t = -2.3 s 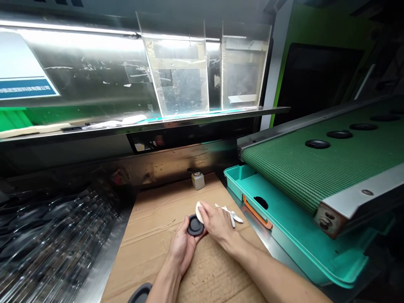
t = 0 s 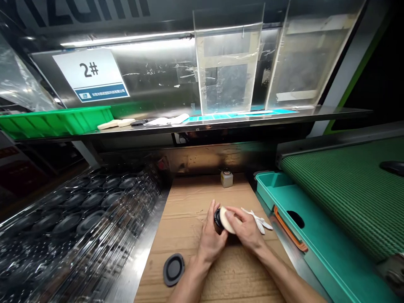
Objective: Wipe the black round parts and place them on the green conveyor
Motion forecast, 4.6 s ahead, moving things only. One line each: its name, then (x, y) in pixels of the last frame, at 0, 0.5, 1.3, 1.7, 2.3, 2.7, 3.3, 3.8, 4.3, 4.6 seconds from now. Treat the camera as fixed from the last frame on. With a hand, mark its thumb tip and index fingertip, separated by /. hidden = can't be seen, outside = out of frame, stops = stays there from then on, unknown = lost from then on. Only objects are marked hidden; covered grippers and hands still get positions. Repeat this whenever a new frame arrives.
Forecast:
cream wiping sponge: (227, 220) (234, 212) (228, 217) (223, 229) (232, 216) (231, 218) stops
black round part: (218, 220) (219, 215) (216, 217) (221, 216) (215, 216) (219, 216) (220, 219) (219, 229) (220, 229) (220, 225)
left hand: (228, 229)/(214, 202) (228, 224)/(210, 201) (209, 209)/(219, 210) (216, 212)/(224, 213) (209, 209)/(219, 209) (228, 223)/(209, 201) (227, 224)/(212, 202) (224, 228)/(215, 214) (227, 238)/(220, 220) (225, 233)/(220, 214)
right hand: (232, 212)/(229, 206) (238, 207)/(236, 205) (230, 214)/(228, 207) (227, 221)/(221, 218) (236, 211)/(232, 208) (235, 213)/(230, 210) stops

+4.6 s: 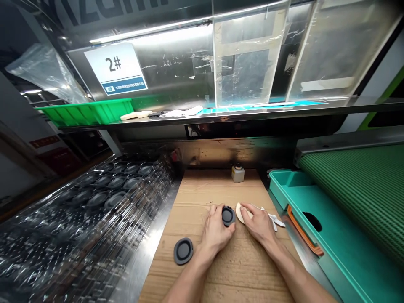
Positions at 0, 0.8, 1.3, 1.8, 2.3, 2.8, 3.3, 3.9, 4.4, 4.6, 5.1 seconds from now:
cream wiping sponge: (240, 213) (249, 215) (240, 212) (241, 212) (240, 211) (236, 209) (231, 209) (228, 204) (244, 204) (230, 216) (245, 208)
black round part: (228, 216) (230, 212) (214, 212) (211, 213) stops
black round part: (183, 251) (183, 251) (183, 251) (185, 254) (221, 214) (224, 211) (226, 216) (225, 214) (226, 212) (224, 216) (223, 214)
left hand: (232, 224)/(229, 206) (222, 210)/(240, 207) (220, 217)/(214, 201) (189, 255)/(185, 242) (212, 203)/(223, 203) (216, 203)/(226, 199) (222, 206)/(229, 202) (223, 205)/(228, 202) (221, 203)/(229, 200) (223, 204)/(229, 201) (219, 204)/(223, 198)
right hand: (244, 208)/(241, 205) (243, 211)/(240, 205) (244, 208)/(241, 204) (244, 208)/(240, 204) (245, 208)/(240, 204) (239, 209)/(238, 199) (229, 215)/(229, 208) (232, 210)/(231, 201) (247, 204)/(248, 198) (233, 215)/(231, 209) (247, 202)/(244, 200)

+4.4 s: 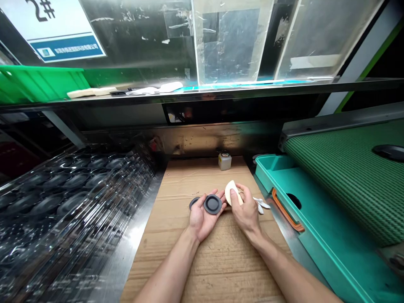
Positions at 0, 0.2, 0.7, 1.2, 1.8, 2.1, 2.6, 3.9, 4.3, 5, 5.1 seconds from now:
cream wiping sponge: (232, 193) (217, 207) (232, 196) (226, 196) (227, 197) (226, 201) (227, 199) (227, 201) (226, 201) (225, 197) (225, 197)
black round part: (194, 204) (194, 204) (194, 204) (194, 204) (194, 204) (194, 204) (202, 202) (173, 239) (186, 249) (167, 222) (167, 222)
black round part: (213, 205) (211, 209) (210, 207) (228, 216) (226, 216) (209, 235) (172, 222) stops
left hand: (208, 195)/(216, 190) (210, 195)/(216, 191) (205, 196)/(209, 188) (241, 229)/(223, 200) (239, 226)/(226, 202) (209, 220)/(209, 226) (207, 206)/(206, 193) (179, 247)/(177, 216) (188, 264)/(193, 231) unknown
right hand: (234, 193)/(235, 186) (220, 206)/(218, 199) (234, 191)/(231, 189) (229, 197)/(227, 193) (229, 198)/(227, 193) (230, 197)/(227, 193) (230, 196)/(225, 193) (229, 197)/(226, 194) (229, 198)/(226, 194) (228, 194)/(225, 191) (228, 194)/(225, 190)

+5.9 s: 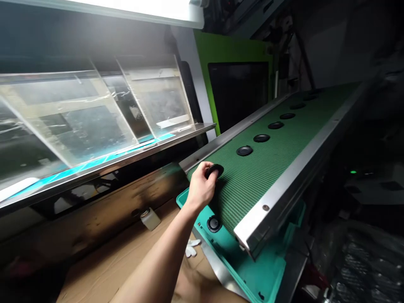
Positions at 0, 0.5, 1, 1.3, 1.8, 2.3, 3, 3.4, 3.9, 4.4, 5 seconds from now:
cream wiping sponge: (149, 274) (150, 269) (134, 282) (136, 276) (137, 277) (144, 278) outside (136, 280) (137, 279) (141, 274) (156, 263)
black round part: (214, 171) (126, 298) (134, 298) (137, 295) (136, 293) (136, 292) (134, 290) (137, 292) stops
left hand: (217, 174)/(215, 171) (125, 301)/(126, 294) (115, 294)/(133, 276) (118, 294)/(134, 277) (119, 294)/(132, 283) (119, 293)/(129, 284) (123, 292)/(135, 284) (125, 291)/(135, 281) (125, 291)/(135, 282) (126, 292)/(133, 283) (123, 292)/(137, 281)

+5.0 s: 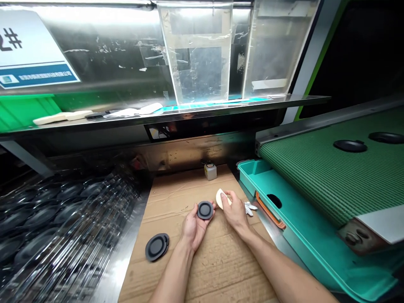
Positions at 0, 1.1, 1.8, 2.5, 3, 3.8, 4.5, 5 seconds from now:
cream wiping sponge: (221, 199) (220, 201) (218, 202) hidden hidden (211, 207) (210, 203) (207, 204)
black round part: (205, 210) (208, 211) (176, 194) stops
black round part: (350, 146) (350, 146) (350, 146) (335, 144) (320, 142) (198, 208) (204, 210) (204, 210)
left hand: (199, 203)/(208, 202) (217, 219)/(198, 199) (187, 192)/(174, 188) (343, 140)/(329, 133) (334, 140)/(319, 140) (201, 205)/(200, 197) (200, 206)/(207, 201) (199, 205)/(207, 201)

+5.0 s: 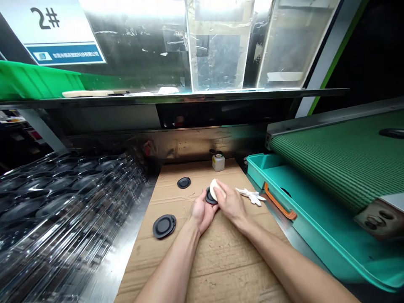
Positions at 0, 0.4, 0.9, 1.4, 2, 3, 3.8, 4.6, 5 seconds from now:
cream wiping sponge: (215, 189) (209, 205) (218, 200) (217, 204) (213, 196) (222, 188) (225, 186) stops
black round part: (211, 196) (213, 196) (213, 197) (212, 197) (212, 201) (211, 197) (224, 198) stops
left hand: (206, 190)/(215, 187) (207, 191)/(216, 189) (211, 190)/(217, 189) (211, 192)/(218, 192) (210, 192)/(217, 189) (206, 192)/(213, 189) (233, 209)/(211, 180) (235, 211)/(219, 185) (231, 206)/(220, 184)
right hand: (216, 193)/(215, 184) (214, 199)/(212, 187) (219, 196)/(214, 193) (220, 198)/(215, 197) (219, 191)/(215, 185) (224, 189)/(223, 182) (227, 189)/(226, 184) stops

